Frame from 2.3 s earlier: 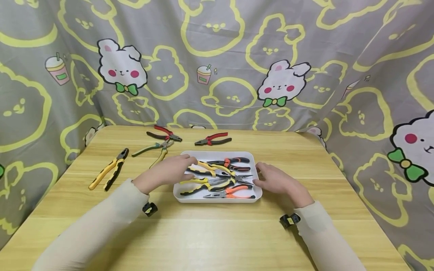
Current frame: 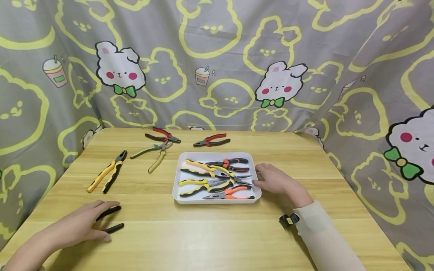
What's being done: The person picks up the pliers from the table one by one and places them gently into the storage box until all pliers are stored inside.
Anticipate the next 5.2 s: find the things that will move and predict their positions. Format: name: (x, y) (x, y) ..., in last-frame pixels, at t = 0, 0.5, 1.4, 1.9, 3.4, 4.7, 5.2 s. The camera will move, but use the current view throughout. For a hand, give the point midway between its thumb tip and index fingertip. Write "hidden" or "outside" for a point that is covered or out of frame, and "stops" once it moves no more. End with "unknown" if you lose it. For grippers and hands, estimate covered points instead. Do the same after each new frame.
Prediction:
black and orange pliers: (100, 224) (100, 223) (103, 213) (117, 196) (176, 169) (217, 157) (231, 160)
left hand: (114, 223) (112, 224) (109, 213) (121, 194) (181, 167) (222, 160) (233, 162)

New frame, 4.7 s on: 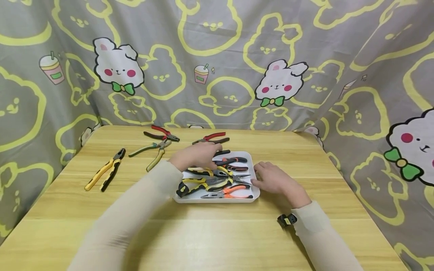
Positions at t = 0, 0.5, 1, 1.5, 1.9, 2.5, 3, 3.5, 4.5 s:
black and orange pliers: (216, 156) (230, 160) (235, 161) (234, 161) (228, 162) stops
left hand: (221, 159) (232, 161) (236, 163) (236, 161) (227, 152) (198, 147) (179, 146) (164, 149) (150, 154)

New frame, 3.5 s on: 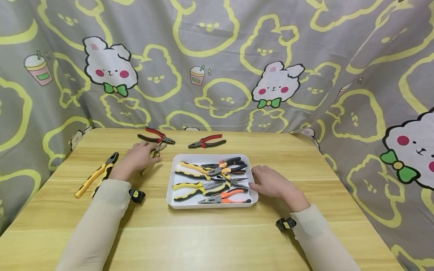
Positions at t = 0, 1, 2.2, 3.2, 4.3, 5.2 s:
green and yellow pliers: (155, 151) (148, 154) (142, 159) (140, 156) (152, 152) (188, 152)
left hand: (159, 152) (144, 158) (140, 160) (138, 157) (151, 154) (186, 154)

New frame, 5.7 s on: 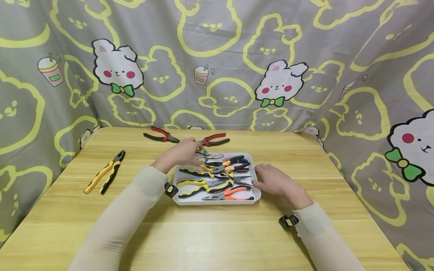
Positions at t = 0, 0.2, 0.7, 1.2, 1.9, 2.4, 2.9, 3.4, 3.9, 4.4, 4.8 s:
left hand: (201, 157) (204, 160) (206, 164) (205, 165) (199, 171) (192, 161) (176, 155) (155, 155) (141, 154) (123, 158) (114, 164)

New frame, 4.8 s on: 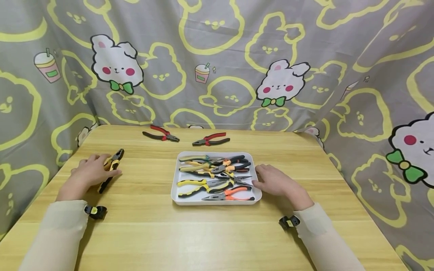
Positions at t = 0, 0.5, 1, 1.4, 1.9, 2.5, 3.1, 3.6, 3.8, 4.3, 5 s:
yellow and black combination pliers: (109, 167) (108, 167) (106, 167) (105, 167) (107, 166) (113, 160) (127, 159) (149, 157) (159, 156) (187, 162) (207, 170)

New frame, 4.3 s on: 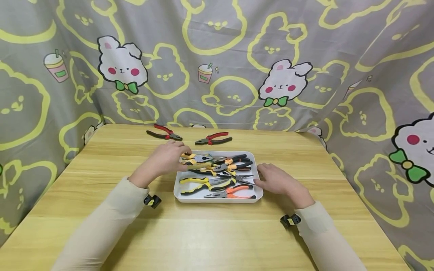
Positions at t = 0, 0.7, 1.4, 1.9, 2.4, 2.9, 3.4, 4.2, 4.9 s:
yellow and black combination pliers: (189, 160) (209, 168) (210, 171) (210, 175) (209, 177) stops
left hand: (189, 162) (211, 171) (210, 177) (209, 180) (209, 179) (209, 177) (200, 160) (180, 146) (174, 138)

